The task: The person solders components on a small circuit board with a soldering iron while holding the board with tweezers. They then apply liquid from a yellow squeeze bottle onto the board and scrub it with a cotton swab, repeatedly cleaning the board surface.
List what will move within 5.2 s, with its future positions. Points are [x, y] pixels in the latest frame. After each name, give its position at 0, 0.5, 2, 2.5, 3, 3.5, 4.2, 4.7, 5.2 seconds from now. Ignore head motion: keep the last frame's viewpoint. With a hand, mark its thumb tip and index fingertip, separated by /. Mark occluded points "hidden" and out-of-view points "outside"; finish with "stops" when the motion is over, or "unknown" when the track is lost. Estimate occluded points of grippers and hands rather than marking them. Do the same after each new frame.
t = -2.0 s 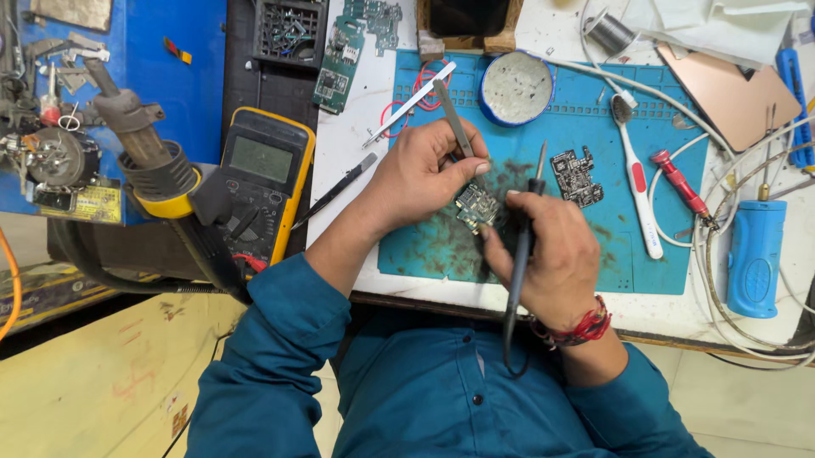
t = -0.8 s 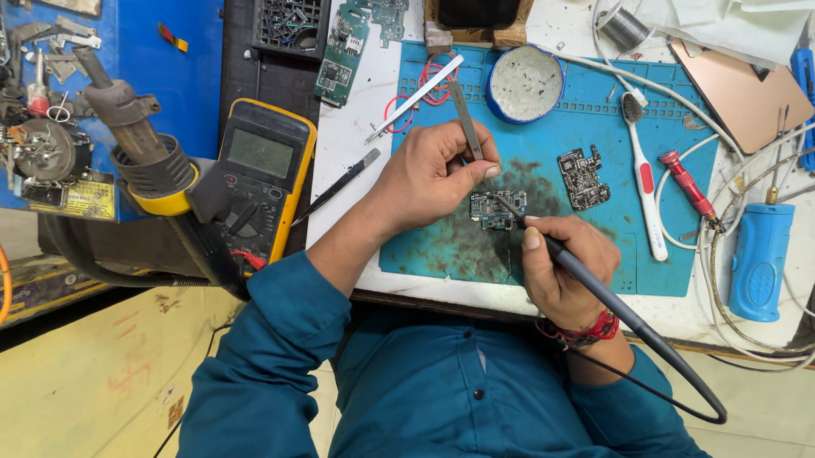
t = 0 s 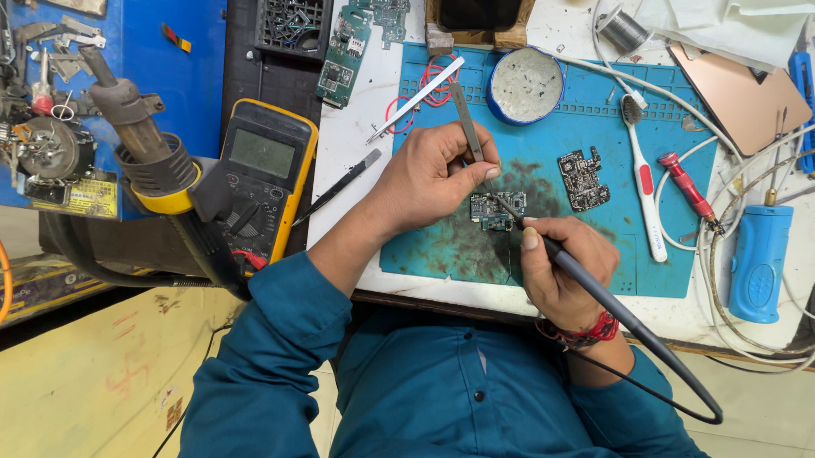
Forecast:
grey soldering iron: [587, 282] [588, 283] [586, 284] [585, 285] [586, 285] [651, 266] [579, 253] [635, 224] [643, 238]
grey metal tweezers: [469, 131] [470, 131] [470, 132] [470, 133] [469, 132] [467, 129] [466, 114] [474, 108] [487, 124]
left hand: [491, 170]/[488, 167] [493, 172]/[487, 167] [493, 171]/[488, 167] [491, 173]/[487, 167] [492, 171]/[487, 166] [490, 170]/[486, 164] [489, 158]/[486, 148] [491, 154]/[491, 143] [498, 174]/[500, 161]
right hand: [529, 228]/[533, 226] [529, 229]/[533, 224] [526, 229]/[529, 226] [525, 230]/[530, 227] [525, 230]/[527, 226] [579, 214]/[579, 209] [535, 214]/[560, 168] [553, 203]/[556, 197] [542, 215]/[549, 211]

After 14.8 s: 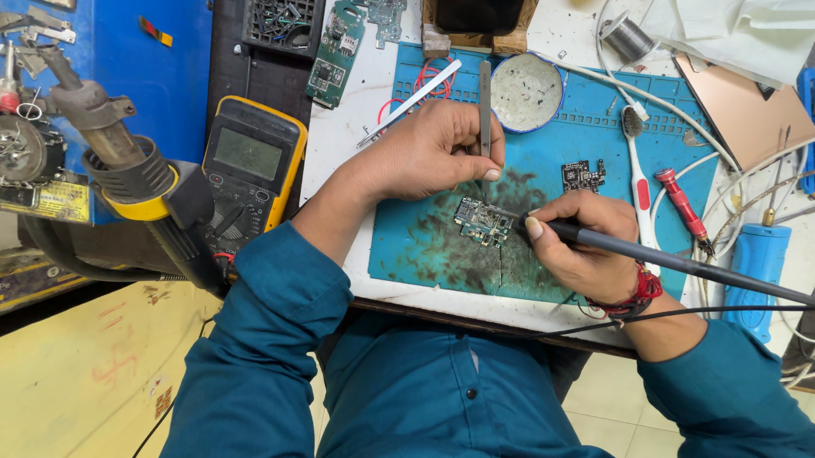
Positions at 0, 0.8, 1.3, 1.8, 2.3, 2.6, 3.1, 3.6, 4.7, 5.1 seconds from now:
grey soldering iron: [637, 252] [638, 253] [638, 253] [639, 253] [640, 255] [641, 254] [640, 256] [640, 256] [513, 263] [510, 256]
grey metal tweezers: [485, 126] [485, 126] [485, 126] [485, 126] [486, 127] [485, 127] [487, 128] [487, 128] [381, 174] [375, 181]
small green circuit board: [483, 221] [483, 221] [483, 221] [483, 221] [483, 221] [483, 221] [483, 221] [483, 221] [465, 199] [463, 201]
left hand: [497, 177]/[498, 161] [495, 176]/[497, 163] [495, 176]/[497, 163] [494, 178]/[495, 164] [497, 178]/[497, 164] [495, 177]/[495, 163] [497, 177]/[497, 163] [497, 179]/[498, 163] [428, 177]/[419, 167] [422, 182]/[412, 172]
right hand: [533, 224]/[542, 220] [533, 225]/[543, 223] [535, 224]/[544, 222] [536, 222]/[547, 221] [536, 224]/[548, 223] [537, 223]/[547, 221] [535, 225]/[547, 225] [536, 227]/[547, 226] [479, 233]/[488, 202] [473, 231]/[484, 179]

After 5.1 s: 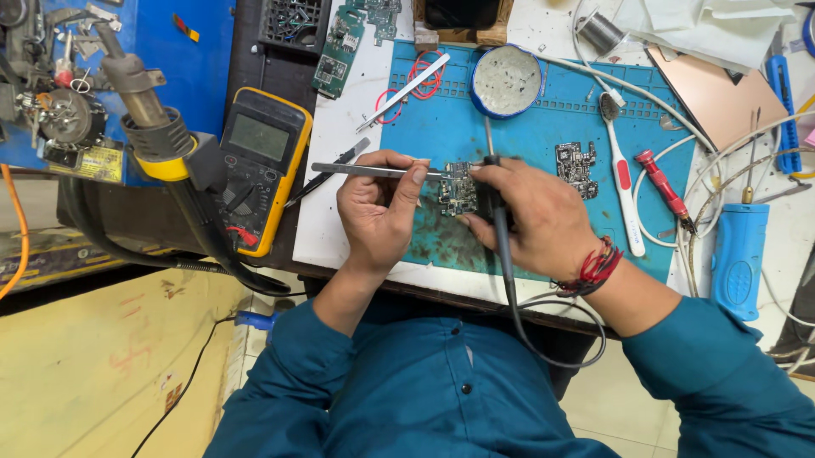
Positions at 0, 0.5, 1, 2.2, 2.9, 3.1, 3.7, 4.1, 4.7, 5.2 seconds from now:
grey soldering iron: [503, 242] [499, 237] [610, 235] [601, 250] [614, 241] [604, 248] [600, 249] [601, 250] [607, 253] [609, 249]
grey metal tweezers: [376, 172] [376, 176] [419, 185] [424, 186] stops
left hand: [420, 172]/[411, 163] [422, 176]/[414, 165] [454, 193]/[452, 185] stops
right hand: [469, 220]/[477, 168] [469, 224]/[480, 168] [529, 207]/[537, 205] [516, 222]/[526, 216] [526, 209]/[535, 203] [515, 219]/[525, 213] [514, 222]/[519, 213] [512, 223]/[519, 213] [516, 220]/[525, 213] [522, 218]/[532, 212]

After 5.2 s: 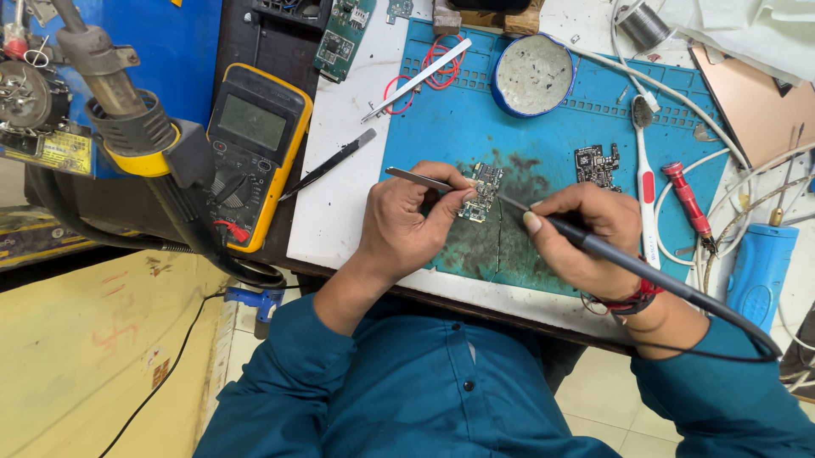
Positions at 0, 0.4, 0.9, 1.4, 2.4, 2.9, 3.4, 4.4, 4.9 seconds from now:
right hand: [530, 219]/[541, 214] [523, 225]/[533, 218] [522, 226]/[528, 218] [521, 227]/[528, 218] [523, 229]/[532, 221] [541, 218]/[557, 215] [529, 227]/[551, 226] stops

